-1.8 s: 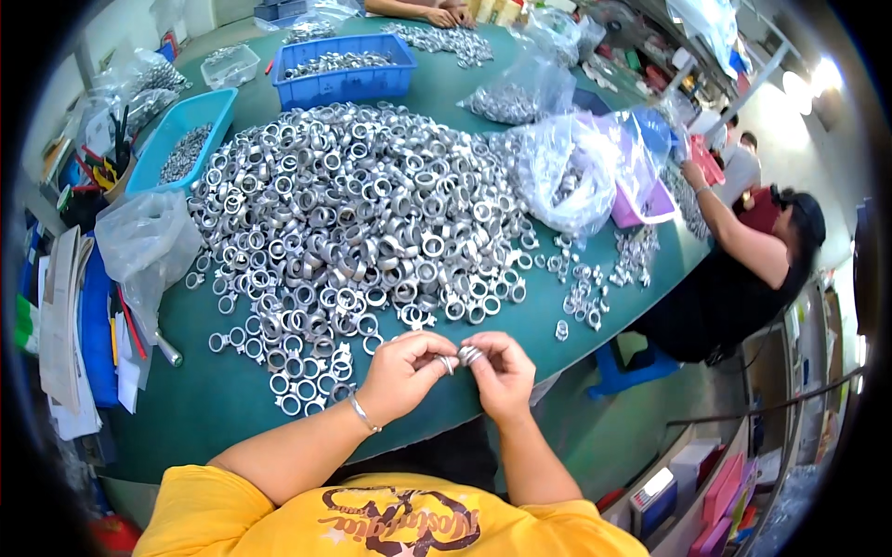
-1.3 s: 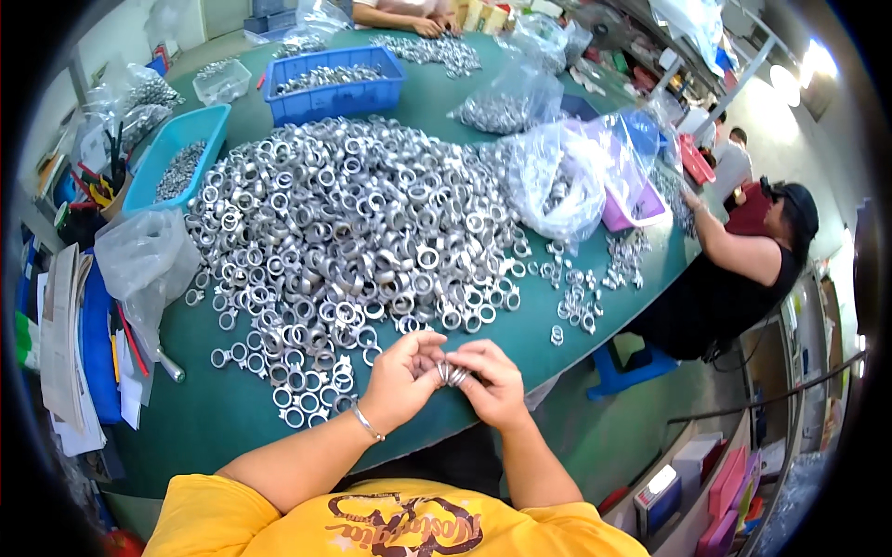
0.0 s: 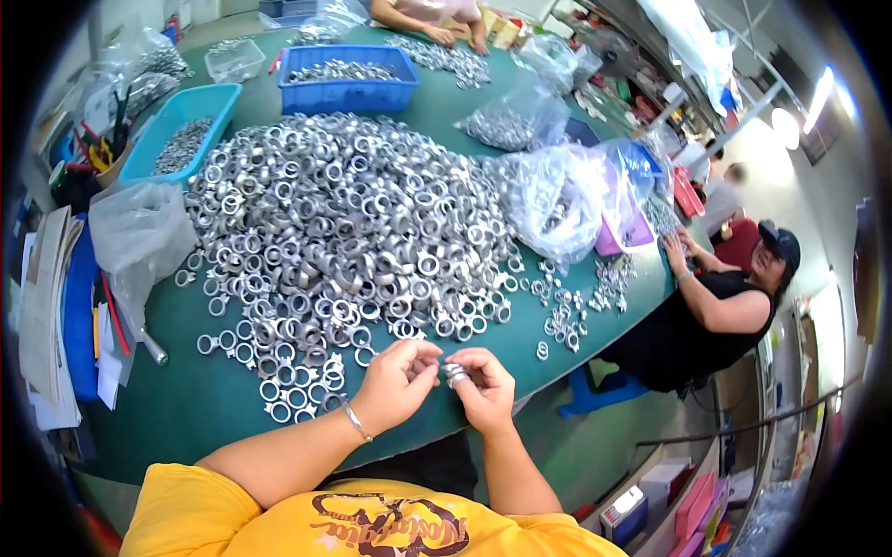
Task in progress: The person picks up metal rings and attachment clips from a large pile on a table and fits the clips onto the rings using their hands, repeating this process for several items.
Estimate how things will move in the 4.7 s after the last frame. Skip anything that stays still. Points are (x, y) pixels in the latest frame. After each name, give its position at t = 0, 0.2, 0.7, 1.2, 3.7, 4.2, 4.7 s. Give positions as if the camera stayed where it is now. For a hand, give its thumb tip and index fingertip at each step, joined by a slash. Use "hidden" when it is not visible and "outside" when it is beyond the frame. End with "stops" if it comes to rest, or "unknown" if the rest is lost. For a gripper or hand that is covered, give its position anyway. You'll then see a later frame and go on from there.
small stack of metal rings: (454, 373) (450, 373) (524, 353) (630, 320) hidden hidden hidden
left hand: (431, 369)/(436, 356) (431, 368)/(437, 357) (435, 369)/(441, 361) (437, 372)/(443, 362) (448, 372)/(453, 362) (454, 411)/(457, 399) (451, 409)/(449, 403)
right hand: (452, 375)/(453, 362) (449, 373)/(450, 362) (525, 353)/(532, 342) (630, 323)/(629, 317) unknown

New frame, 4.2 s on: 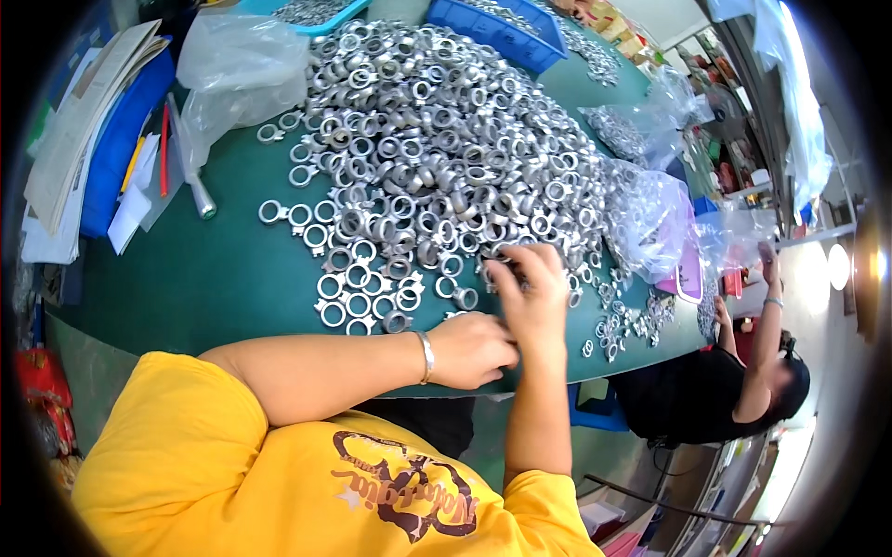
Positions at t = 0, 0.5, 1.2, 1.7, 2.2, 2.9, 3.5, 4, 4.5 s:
left hand: (494, 372)/(502, 363) (495, 370)/(496, 364) (424, 309)/(435, 262) (399, 329)/(420, 266) (430, 336)/(434, 321) (434, 361)/(440, 344) (434, 358)/(444, 341) (436, 350)/(444, 338) (431, 322)/(436, 312)
right hand: (496, 264)/(509, 252) (512, 318)/(523, 314) (439, 346)/(460, 304) (543, 312)/(549, 301) (465, 354)/(464, 343) (441, 356)/(465, 333) (451, 352)/(460, 339) (452, 355)/(466, 347) (449, 348)/(459, 341)

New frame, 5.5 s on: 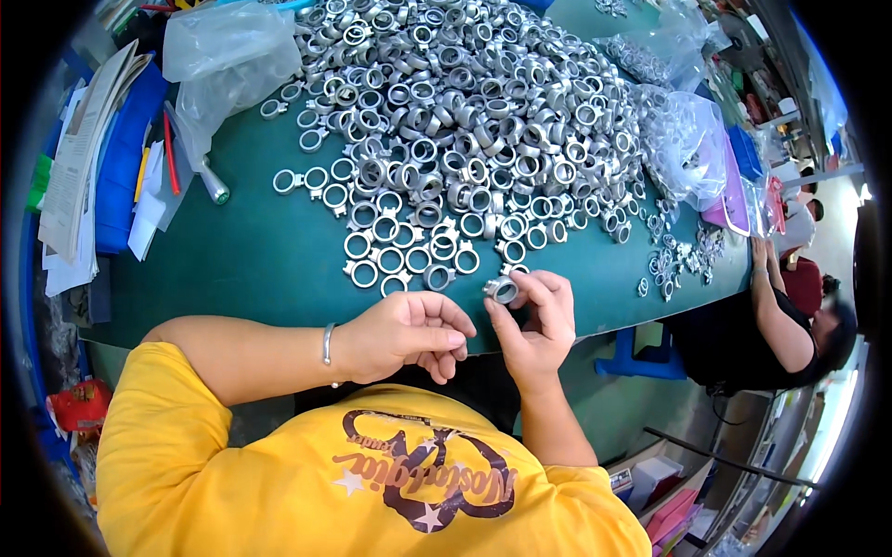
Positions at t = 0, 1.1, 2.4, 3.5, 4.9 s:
silver metal ring with tab: (503, 290) (428, 348) (430, 329) hidden (432, 338)
silver metal ring with tab: (517, 272) (514, 279) (477, 326) (474, 297) (476, 314)
left hand: (457, 332)/(467, 331) (456, 318)/(475, 337) (465, 323)/(458, 334) (456, 317)/(458, 319) (455, 311)/(470, 315)
right hand: (491, 301)/(518, 274) (512, 294)/(519, 283) (484, 331)/(480, 319) (490, 298)/(494, 286) (479, 335)/(517, 289)

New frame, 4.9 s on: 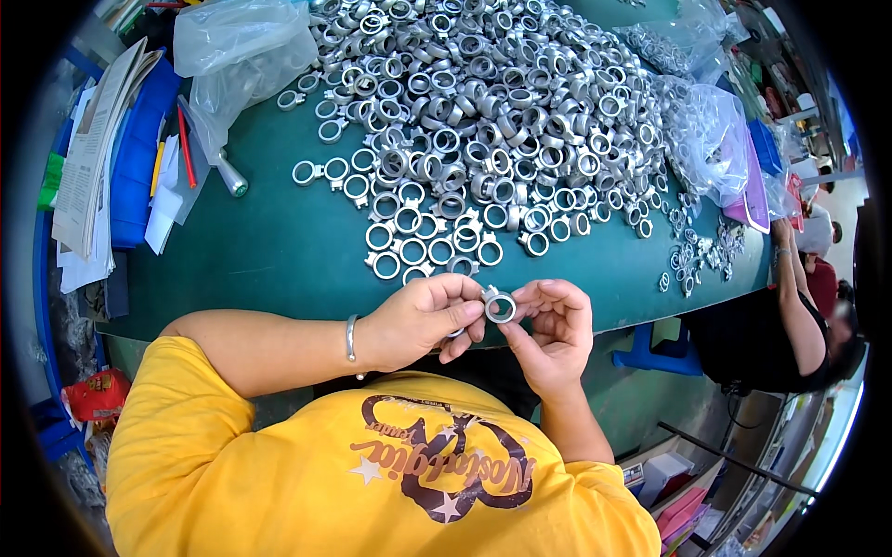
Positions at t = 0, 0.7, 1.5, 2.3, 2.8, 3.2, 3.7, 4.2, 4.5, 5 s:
silver metal ring with tab: (499, 306) (653, 209) hidden hidden hidden hidden hidden hidden hidden hidden
silver metal ring with tab: hidden hidden hidden hidden hidden hidden (405, 185) (413, 199) stops
left hand: (478, 303)/(493, 308) (466, 304)/(473, 310) (441, 338)/(455, 311) (316, 92)/(308, 79) (218, 81)/(221, 75) (376, 179)/(375, 160) (404, 203)/(412, 159) (413, 225)/(395, 160) (414, 223)/(401, 187) (419, 224)/(403, 190)
right hand: (501, 328)/(540, 283) (647, 223)/(656, 223) (493, 118)/(498, 101) (510, 135)/(505, 126) (515, 130)/(511, 119) (404, 176)/(417, 159) (420, 209)/(424, 189) (447, 182)/(442, 168) (439, 186)/(437, 174) (430, 198)/(426, 188)

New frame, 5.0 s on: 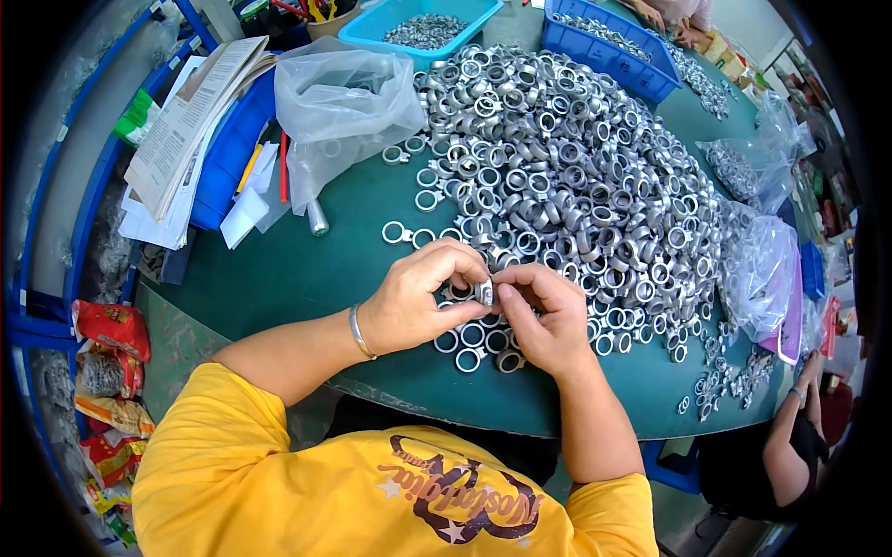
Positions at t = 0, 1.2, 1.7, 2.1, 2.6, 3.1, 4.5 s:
silver metal ring with tab: (485, 292) (481, 286) (771, 299) hidden hidden hidden hidden
silver metal ring with tab: hidden hidden hidden hidden hidden (567, 353) (558, 383)
left hand: (485, 310)/(480, 279) (466, 297)/(464, 279) (473, 292)/(473, 286) (471, 293)/(474, 286) (488, 339)/(490, 333) (517, 375)/(523, 351) (537, 404)/(540, 379)
right hand: (501, 289)/(499, 280) (512, 295)/(515, 276) (765, 287)/(770, 283) (615, 296)/(614, 286) (593, 350)/(608, 348) (562, 364)/(578, 352) (558, 402)/(571, 373)

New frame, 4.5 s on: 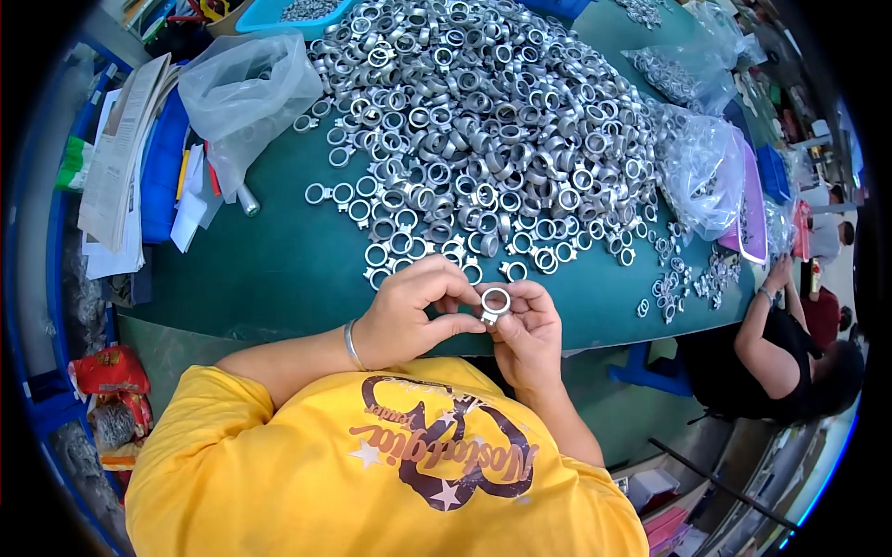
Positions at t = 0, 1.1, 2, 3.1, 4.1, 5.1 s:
silver metal ring with tab: (495, 302) (478, 302) (477, 301) (478, 287) (479, 295) (437, 278)
left hand: (477, 325)/(474, 301) (463, 308)/(464, 297) (457, 284)/(472, 283) (462, 305)/(465, 295) (455, 284)/(465, 276) (433, 254)/(453, 250)
right hand: (499, 320)/(507, 290) (478, 320)/(485, 286) (469, 319)/(479, 308) (472, 307)/(481, 272) (485, 307)/(495, 297) (520, 246)/(529, 237)

